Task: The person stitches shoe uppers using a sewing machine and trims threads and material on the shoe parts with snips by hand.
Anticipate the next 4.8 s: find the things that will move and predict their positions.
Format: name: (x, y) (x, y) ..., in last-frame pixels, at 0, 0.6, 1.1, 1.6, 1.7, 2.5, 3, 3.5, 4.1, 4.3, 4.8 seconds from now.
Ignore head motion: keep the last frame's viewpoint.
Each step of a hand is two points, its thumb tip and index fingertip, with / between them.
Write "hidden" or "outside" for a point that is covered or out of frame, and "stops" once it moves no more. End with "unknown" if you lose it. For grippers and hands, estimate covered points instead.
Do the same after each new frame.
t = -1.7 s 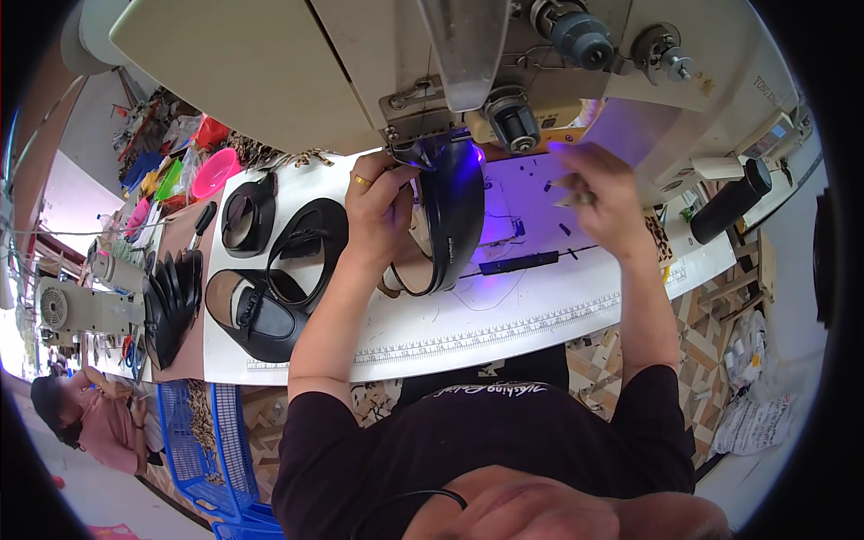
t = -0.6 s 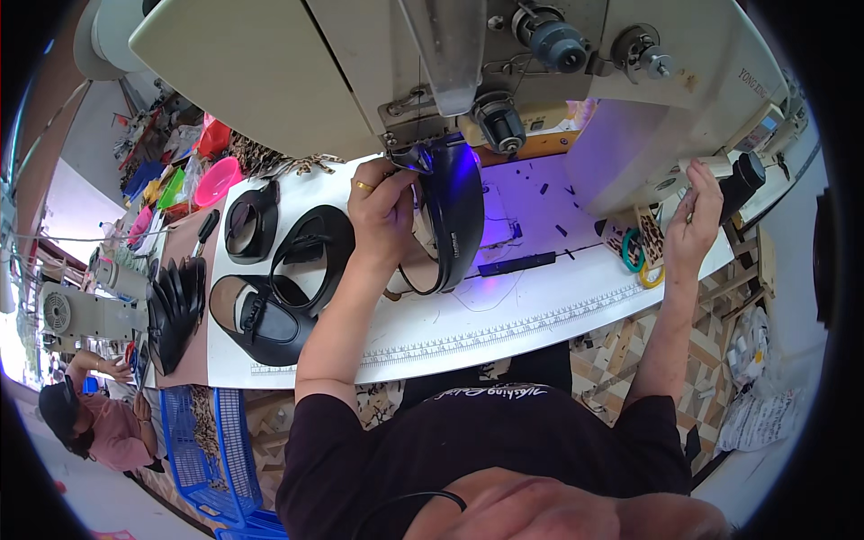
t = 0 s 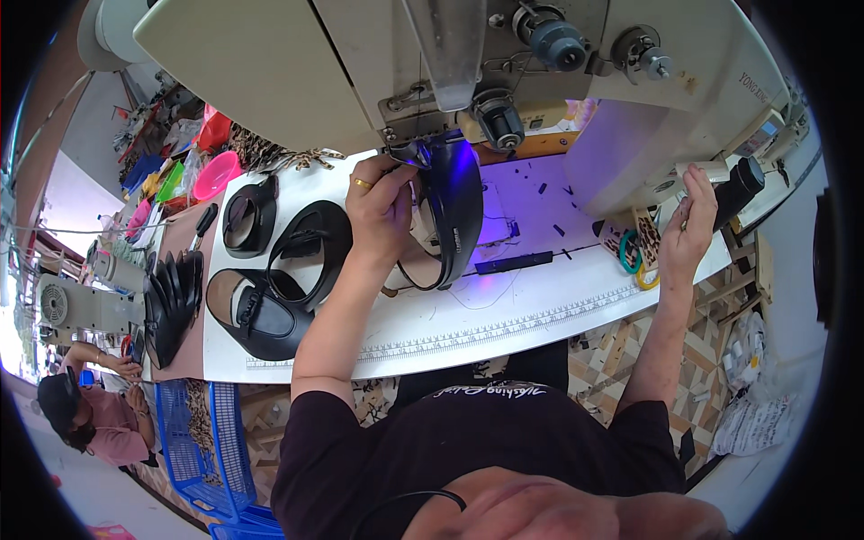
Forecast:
black leather shoe upper: (448, 211) (453, 209) (459, 210) (460, 210) (462, 211) (457, 211) (446, 218) (346, 298) (331, 307) (333, 318) (355, 354)
green-handled thread snips: (684, 220) (678, 219) (681, 219) (685, 218) (685, 220) (697, 239) (595, 235) (384, 288) (362, 307) (393, 280) (361, 308)
left hand: (403, 181)/(414, 171) (409, 181)/(420, 170) (409, 177)/(426, 167) (411, 177)/(428, 168) (412, 179)/(429, 167) (416, 185)/(428, 172) (405, 189)/(411, 175) (342, 307)/(341, 301) (332, 316)/(328, 312) (323, 321)/(318, 322) (351, 332)/(356, 303)
right hand: (687, 202)/(688, 172) (686, 199)/(684, 171) (687, 201)/(687, 169) (691, 200)/(691, 168) (692, 202)/(692, 169) (695, 215)/(691, 193) (569, 224)/(577, 201) (391, 298)/(395, 280) (371, 317)/(375, 300) (392, 292)/(400, 276) (372, 317)/(374, 300)

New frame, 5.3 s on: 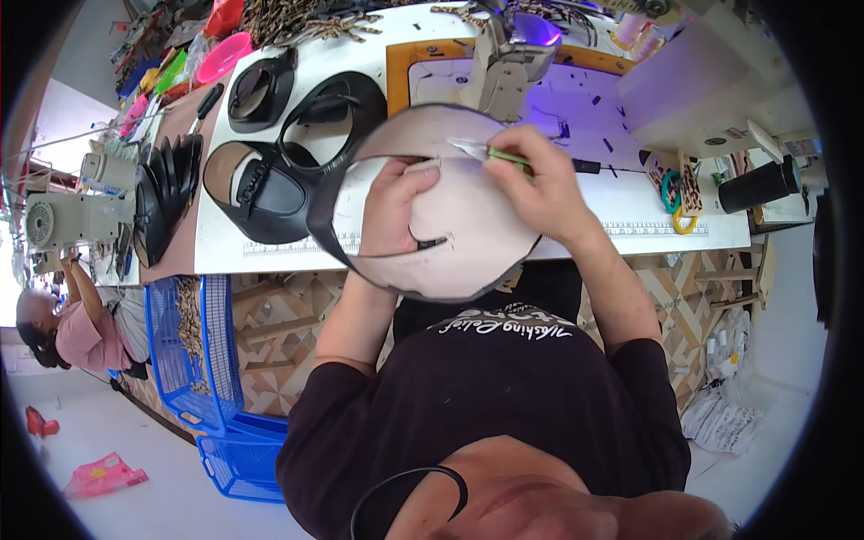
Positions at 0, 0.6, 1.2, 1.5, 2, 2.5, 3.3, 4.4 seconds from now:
black leather shoe upper: (432, 205) (446, 144) (483, 164) (496, 164) (500, 145) (572, 66) (555, 53) (572, 50)
green-handled thread snips: (489, 154) (535, 141) (548, 125) (562, 131) (554, 92) (619, 48) (601, 31) (793, 174)
left hand: (433, 173)/(437, 145) (421, 188)/(398, 146) (474, 163)/(464, 158) (488, 154)/(477, 155) (494, 138)/(479, 118) (558, 13)/outside (558, 1)/outside outside
right hand: (481, 183)/(493, 155) (485, 158)/(473, 125) (518, 136)/(500, 128) (529, 135)/(515, 126) (513, 122)/(510, 94) (622, 37)/outside (611, 29)/outside (793, 151)/(793, 133)

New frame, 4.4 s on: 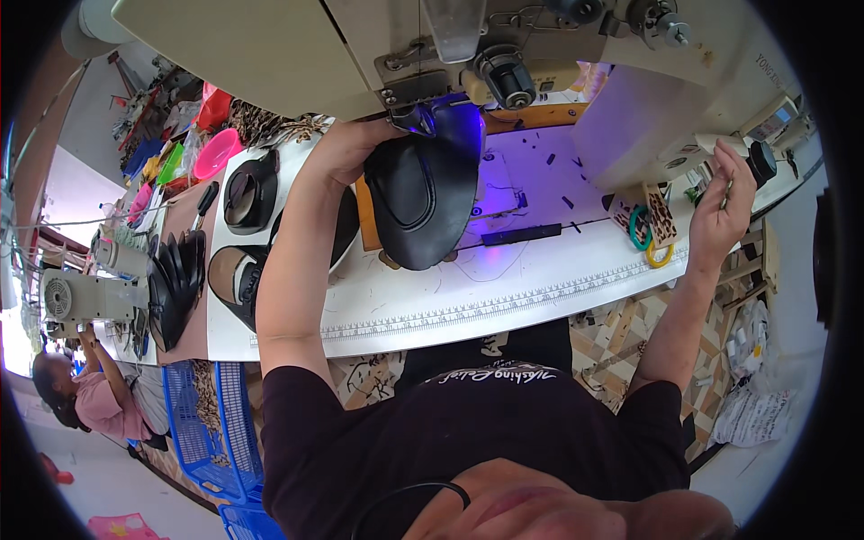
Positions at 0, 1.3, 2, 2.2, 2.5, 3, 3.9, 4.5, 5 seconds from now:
black leather shoe upper: (425, 182) (454, 194) (441, 188) (440, 188) (424, 221) (312, 346) (305, 279) (339, 287) (329, 286)
green-handled thread snips: (725, 196) (717, 209) (722, 217) (723, 227) (586, 231) (342, 315) (355, 361) (367, 316) (355, 312)
left hand: (411, 129)/(421, 97) (441, 142)/(452, 108) (424, 140)/(437, 112) (421, 141)/(434, 108) (399, 179)/(408, 152) (292, 329)/(298, 295) (322, 331)/(313, 292) (324, 331)/(315, 294) (331, 341)/(313, 296)
right hand: (722, 167)/(718, 144) (724, 187)/(725, 156) (724, 194)/(723, 165) (723, 196)/(726, 169) (575, 231)/(588, 190) (365, 327)/(360, 301) (353, 339)/(333, 325) (368, 334)/(359, 311) (359, 326)/(354, 311)

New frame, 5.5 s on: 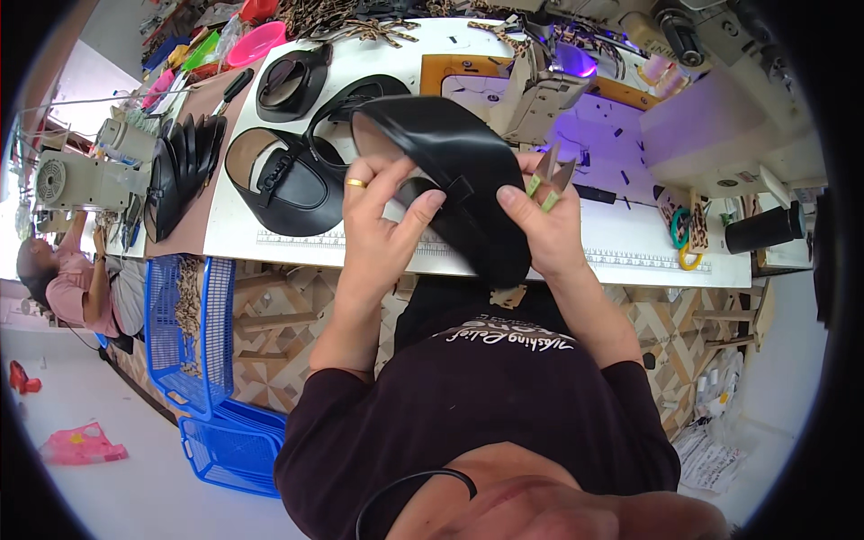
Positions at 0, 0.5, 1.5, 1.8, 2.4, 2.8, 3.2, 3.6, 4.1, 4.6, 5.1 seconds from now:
black leather shoe upper: (456, 182) (473, 214) (639, 80) (642, 68) (648, 68) (650, 70) (659, 68) (677, 78) (680, 89) (673, 107) (422, 191)
green-handled thread snips: (549, 178) (550, 170) (648, 73) (652, 69) (657, 67) (658, 67) (747, 129) (789, 205) (803, 214) (744, 173) (496, 156)
left hand: (434, 194)/(417, 161) (462, 191)/(463, 173) (620, 33)/(619, 23) (632, 30)/(627, 4) (628, 30)/(624, 5) (631, 33)/(630, 6) (634, 30)/(634, 9) (650, 37)/(654, 14) (653, 46)/(657, 19) (641, 54)/(643, 37) (424, 163)/(436, 127)
right hand: (498, 196)/(500, 168) (511, 187)/(508, 162) (666, 82)/(649, 23) (663, 78)/(646, 34) (668, 77)/(654, 38) (666, 73)/(655, 39) (750, 121)/(758, 91) (794, 189)/(800, 175) (806, 196)/(811, 180) (741, 172)/(745, 148) (512, 180)/(517, 144)

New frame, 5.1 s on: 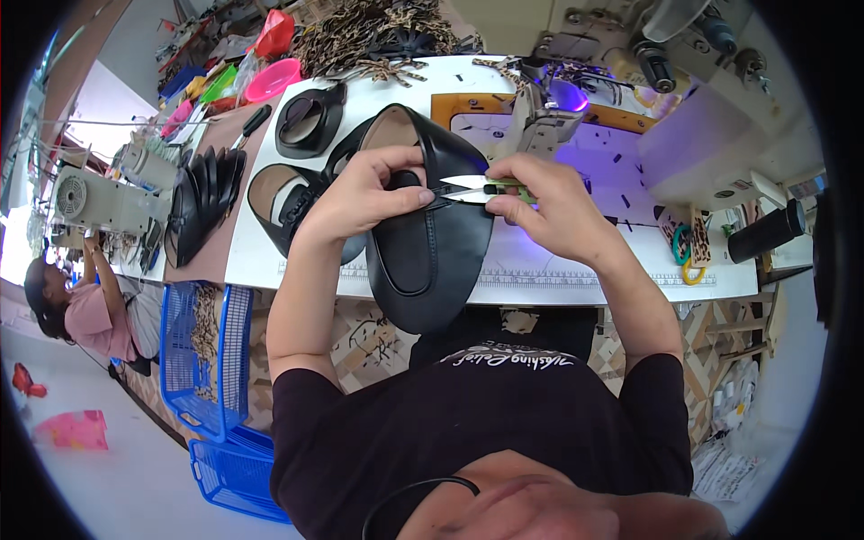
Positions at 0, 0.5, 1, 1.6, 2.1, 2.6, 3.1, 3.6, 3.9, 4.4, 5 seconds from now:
black leather shoe upper: (429, 216) (438, 219) (454, 190) (457, 212) (435, 195) (285, 111) (219, 194) (232, 210) stops
green-handled thread snips: (483, 189) (488, 204) (474, 280) (477, 245) (490, 229) (451, 235) (434, 229) (444, 228) (459, 227) (474, 224) (477, 252)
black leather shoe upper: (309, 121) (309, 121) (309, 121) (309, 121) (309, 121) (309, 121) (309, 121) (309, 121) (309, 121) (307, 114) (405, 199)
left hand: (431, 197)/(439, 169) (428, 214)/(436, 182) (457, 238)/(450, 207) (457, 260)/(444, 219) (420, 252)/(402, 209) (237, 144)/(229, 116) (202, 228)/(187, 210) (223, 196)/(210, 176) (354, 200)/(351, 168) (301, 141)/(294, 127) (352, 296)/(360, 290)
right hand: (496, 206)/(499, 178) (492, 218)/(498, 196) (488, 271)/(477, 248) (485, 256)/(484, 237) (489, 241)/(491, 227) (453, 247)/(456, 227) (436, 240)/(437, 219) (444, 239)/(446, 219) (461, 236)/(463, 217) (475, 236)/(478, 216) (455, 251)/(469, 251)

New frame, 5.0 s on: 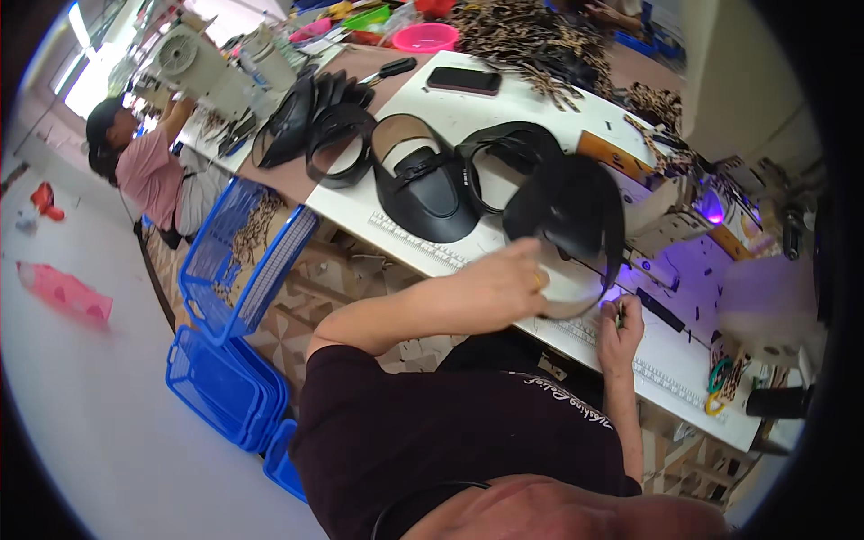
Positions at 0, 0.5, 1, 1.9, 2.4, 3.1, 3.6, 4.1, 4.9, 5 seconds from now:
black leather shoe upper: (340, 143) (340, 143) (339, 142) (339, 146) (343, 166) stops
green-handled thread snips: (620, 313) (587, 327) (581, 320) (588, 319) (587, 314) (709, 337) (707, 345) (706, 362) (683, 324) (687, 324)
black leather shoe upper: (567, 229) (545, 250) (538, 245) (538, 245) (538, 245) (608, 259) (610, 267) (615, 330) (606, 321) (607, 320)
left hand: (521, 304)/(533, 303) (473, 273)/(474, 261) (333, 181)/(327, 170) (346, 184)/(336, 171) (334, 404)/(377, 406) (643, 290)/(654, 275) (642, 293)/(658, 284) (637, 364)/(645, 359) (624, 358)/(640, 332) (625, 358)/(641, 331)
right hand: (603, 303)/(613, 309) (568, 318)/(580, 325) (562, 312)/(574, 319) (572, 310)/(582, 318) (570, 305)/(580, 311) (702, 318)/(696, 319) (705, 346)/(710, 339) (700, 351)/(706, 350) (668, 334)/(671, 314) (670, 335)/(675, 312)

